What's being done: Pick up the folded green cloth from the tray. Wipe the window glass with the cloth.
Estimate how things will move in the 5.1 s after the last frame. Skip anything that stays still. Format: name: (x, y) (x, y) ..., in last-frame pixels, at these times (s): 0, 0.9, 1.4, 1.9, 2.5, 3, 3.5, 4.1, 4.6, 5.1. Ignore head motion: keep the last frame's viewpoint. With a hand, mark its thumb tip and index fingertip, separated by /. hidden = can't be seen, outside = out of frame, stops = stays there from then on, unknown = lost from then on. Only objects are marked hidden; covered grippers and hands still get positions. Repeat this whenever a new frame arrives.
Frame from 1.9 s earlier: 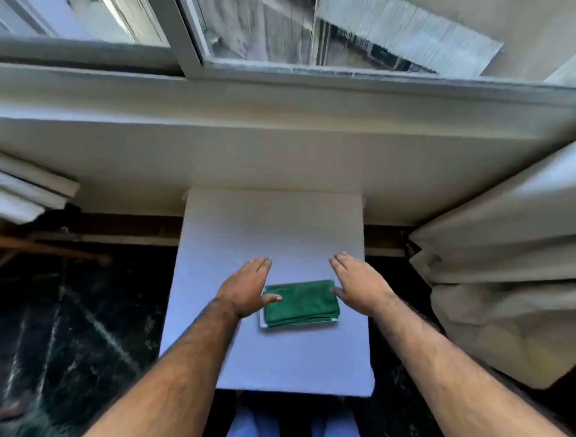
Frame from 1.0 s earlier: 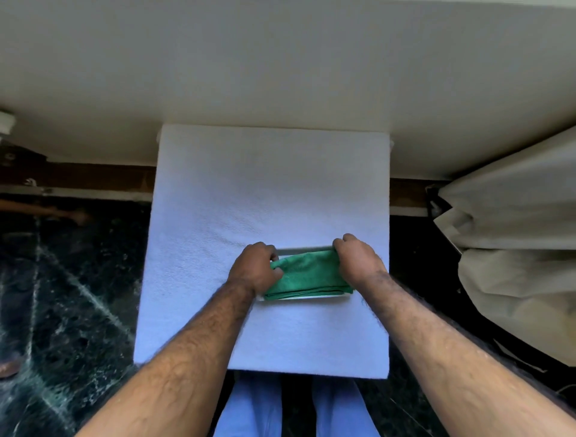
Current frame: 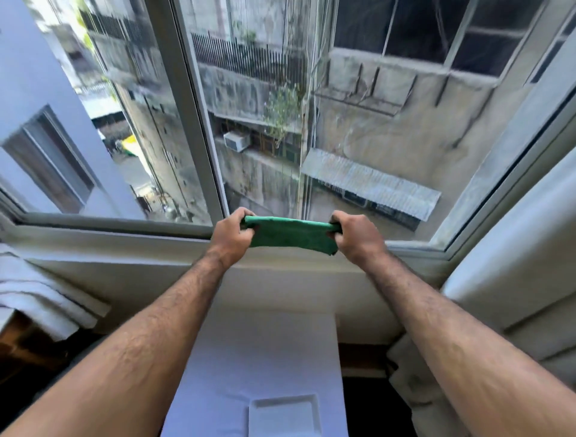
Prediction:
folded green cloth: (292, 234) outside outside outside outside outside outside outside outside outside
left hand: (250, 230)/(254, 222) outside outside outside outside outside outside outside outside outside
right hand: (334, 231)/(332, 227) outside outside outside outside outside outside outside outside outside

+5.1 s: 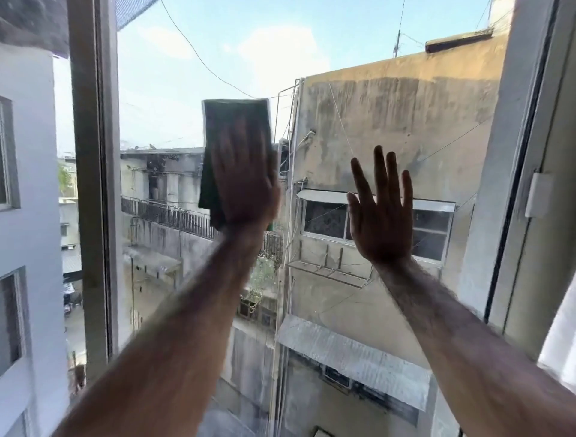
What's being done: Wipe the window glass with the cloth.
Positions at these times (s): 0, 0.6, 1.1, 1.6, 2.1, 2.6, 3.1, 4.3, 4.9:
folded green cloth: (237, 162) (239, 170) (174, 181) (207, 252) (274, 225) (216, 121) (253, 209) (248, 205) (250, 169)
left hand: (268, 147)/(246, 118) (274, 152)/(249, 125) (201, 171)/(182, 141) (233, 261)/(236, 228) (305, 237)/(310, 203) (245, 106)/(224, 73) (271, 200)/(277, 172) (234, 161)/(242, 142) (184, 131)/(166, 126)
right hand: (355, 189)/(363, 153) (355, 189)/(364, 153) (354, 189)/(362, 153) (354, 188)/(362, 152) (355, 188)/(363, 153) (354, 190)/(362, 155) (354, 190)/(362, 154) (337, 198)/(353, 177) (291, 202)/(293, 192)

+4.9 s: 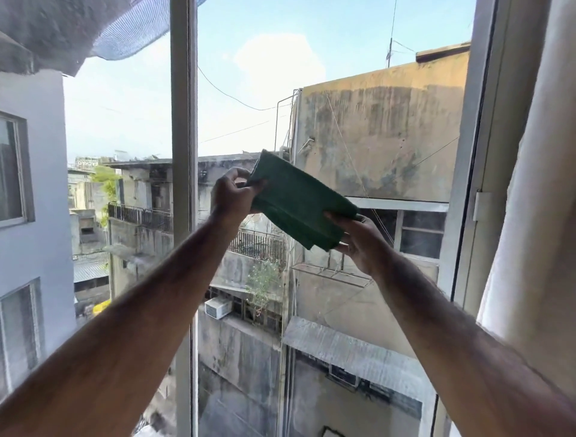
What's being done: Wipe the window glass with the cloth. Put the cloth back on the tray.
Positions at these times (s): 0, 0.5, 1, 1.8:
folded green cloth: (301, 200) (279, 287) outside outside
left hand: (265, 181)/(252, 177) (239, 293)/(236, 289) outside outside
right hand: (325, 218)/(326, 212) (313, 293)/(311, 286) outside outside

